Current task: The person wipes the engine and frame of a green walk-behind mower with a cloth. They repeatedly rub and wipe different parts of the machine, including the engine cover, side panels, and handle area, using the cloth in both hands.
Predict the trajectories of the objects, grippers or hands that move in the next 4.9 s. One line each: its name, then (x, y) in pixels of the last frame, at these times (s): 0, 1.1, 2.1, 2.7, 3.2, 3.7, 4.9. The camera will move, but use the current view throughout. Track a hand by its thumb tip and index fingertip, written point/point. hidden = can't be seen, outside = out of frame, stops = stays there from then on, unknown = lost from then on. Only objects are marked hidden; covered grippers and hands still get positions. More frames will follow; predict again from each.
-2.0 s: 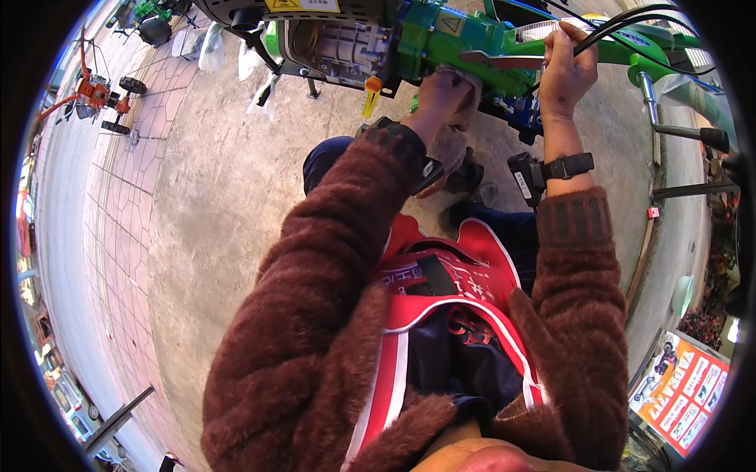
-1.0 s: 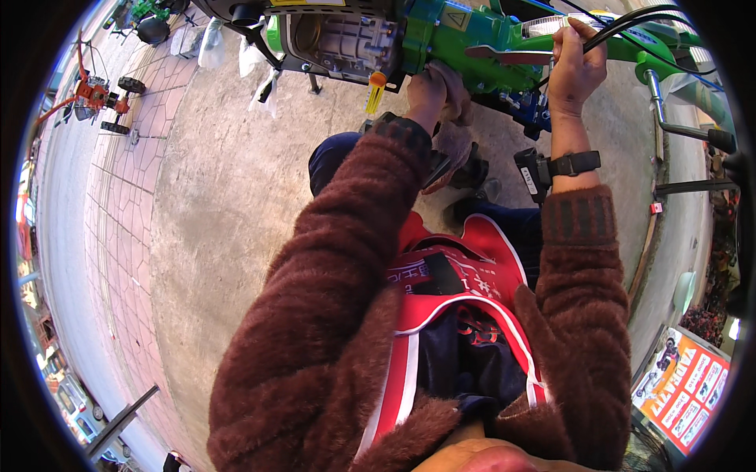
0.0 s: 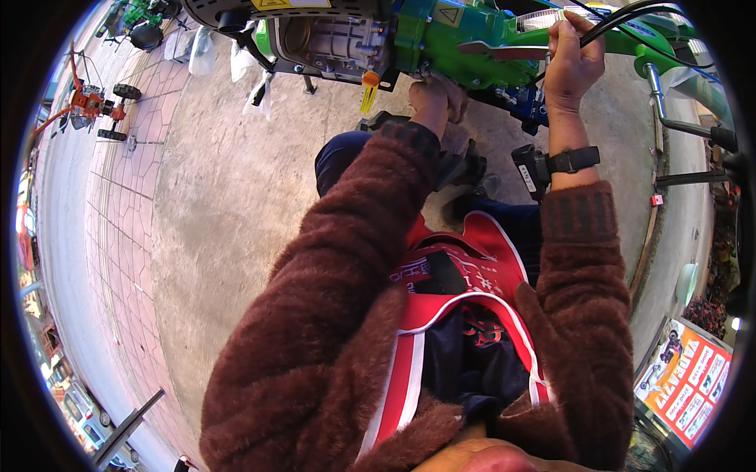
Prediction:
grey-purple cloth: (455, 100) (466, 109) (463, 105) (460, 107) (466, 110) (479, 119) (453, 137)
left hand: (434, 72)/(437, 82) (455, 82)/(462, 78) (432, 72)/(436, 67) (435, 67)/(438, 67) (452, 77)/(460, 79) (451, 75)/(454, 75) (450, 84)/(444, 82)

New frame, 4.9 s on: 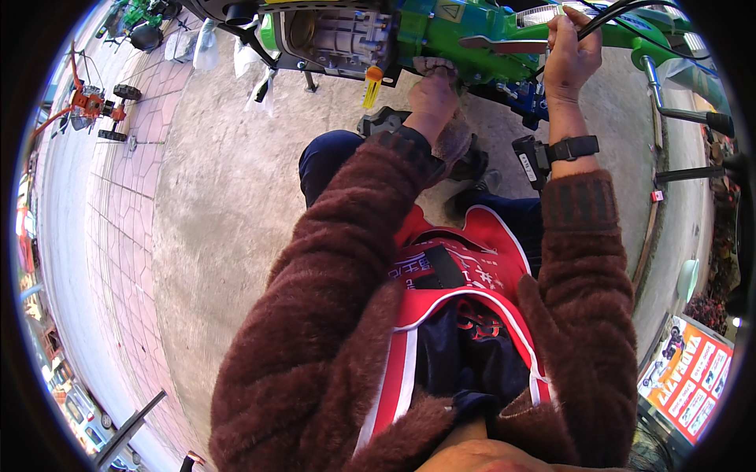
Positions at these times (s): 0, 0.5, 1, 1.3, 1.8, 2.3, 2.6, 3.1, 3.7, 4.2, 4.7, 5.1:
grey-purple cloth: (455, 132) (449, 133) (447, 131) (453, 135) (461, 129) (445, 129) (446, 134) (446, 136) (443, 112) (441, 114) (431, 98) (428, 103)
left hand: (451, 80)/(445, 77) (441, 71)/(433, 68) (426, 74)/(426, 76) (442, 70)/(436, 78) (474, 83)/(473, 84) (406, 62)/(407, 67) (417, 55)/(411, 53) (420, 58)/(413, 56) (410, 30)/(398, 25) (425, 39)/(419, 35) (349, 9)/(337, 9) (385, 31)/(369, 7)

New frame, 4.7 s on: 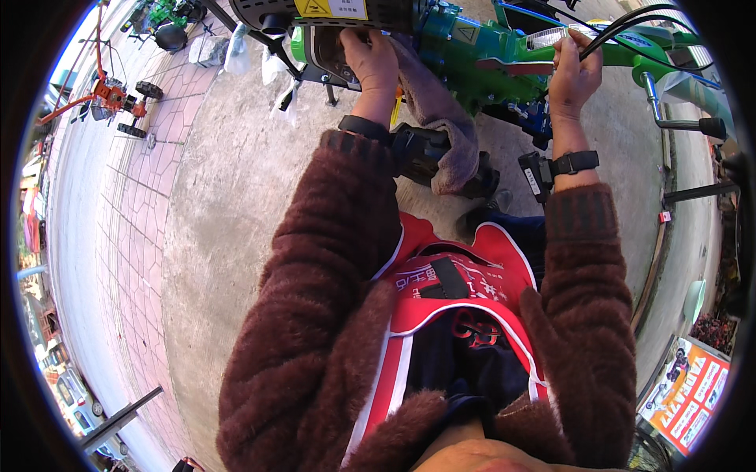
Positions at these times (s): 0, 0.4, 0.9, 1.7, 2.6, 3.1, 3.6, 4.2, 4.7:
left hand: (373, 28)/(362, 26) (406, 51)/(391, 26) (406, 55)/(363, 31) (389, 62)/(377, 46) (371, 47)/(356, 45) (381, 60)/(365, 42) (384, 62)/(371, 43) (379, 42)/(355, 32) (394, 50)/(367, 35)

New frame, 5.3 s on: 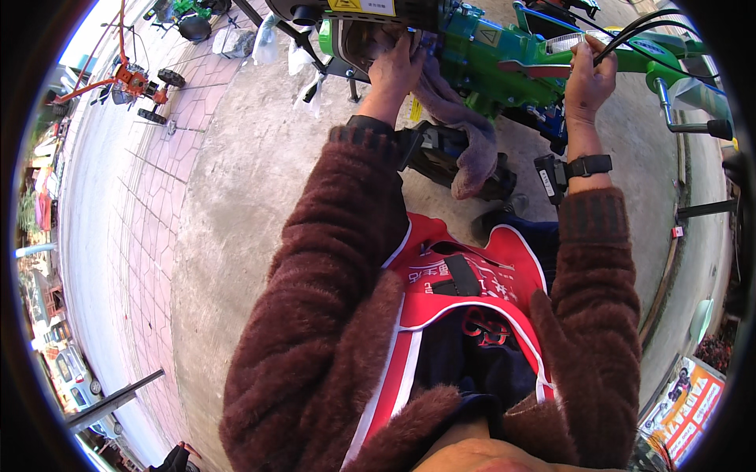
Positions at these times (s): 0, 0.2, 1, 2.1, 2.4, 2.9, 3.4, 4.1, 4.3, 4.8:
left hand: (426, 54)/(408, 32) (429, 55)/(411, 35) (429, 62)/(410, 54) (394, 57)/(369, 49) (392, 54)/(379, 51) (390, 67)/(376, 54) (395, 68)/(389, 48) (402, 74)/(394, 66) (405, 75)/(392, 71) (394, 65)/(378, 63)

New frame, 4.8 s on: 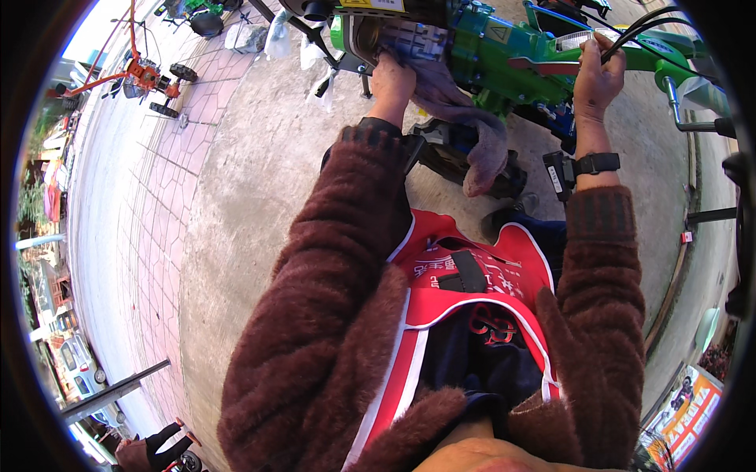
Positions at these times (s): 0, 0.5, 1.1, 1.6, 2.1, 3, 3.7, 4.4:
left hand: (405, 61)/(389, 59) (421, 66)/(411, 59) (421, 70)/(408, 57) (420, 65)/(409, 54) (403, 71)/(402, 71) (402, 69)/(402, 62) (395, 64)/(407, 74) (396, 73)/(392, 67)

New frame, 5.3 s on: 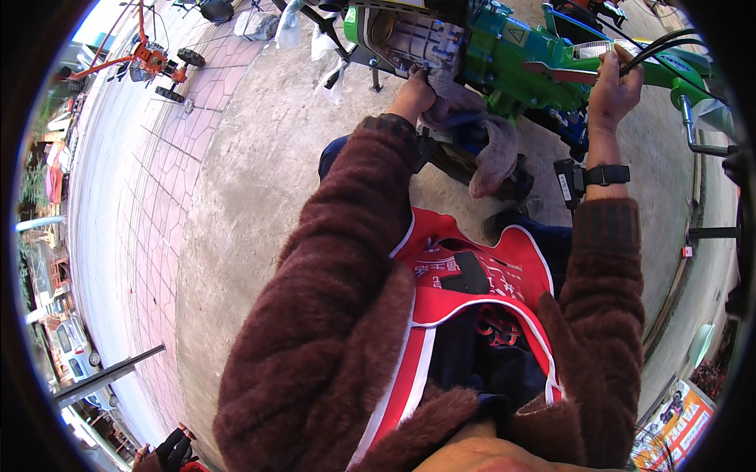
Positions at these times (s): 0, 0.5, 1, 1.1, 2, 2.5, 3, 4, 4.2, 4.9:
grey-purple cloth: (472, 118) (474, 116) (477, 117) (476, 117) (470, 120) (477, 136) (465, 93) (369, 34) outside (363, 29)
left hand: (431, 85)/(425, 73) (428, 81)/(425, 67) (424, 72)/(427, 71) (426, 73)/(427, 74) (413, 64)/(400, 56) (430, 104)/(422, 94) (390, 6)/(413, 6) outside outside outside
right hand: (611, 52)/(611, 46) (611, 53)/(611, 46) (609, 53)/(612, 47) (610, 53)/(612, 47) (603, 56)/(606, 48) (595, 47)/(599, 42) (589, 42)/(596, 37) (593, 54)/(604, 48) (599, 56)/(609, 50) (597, 55)/(602, 49)

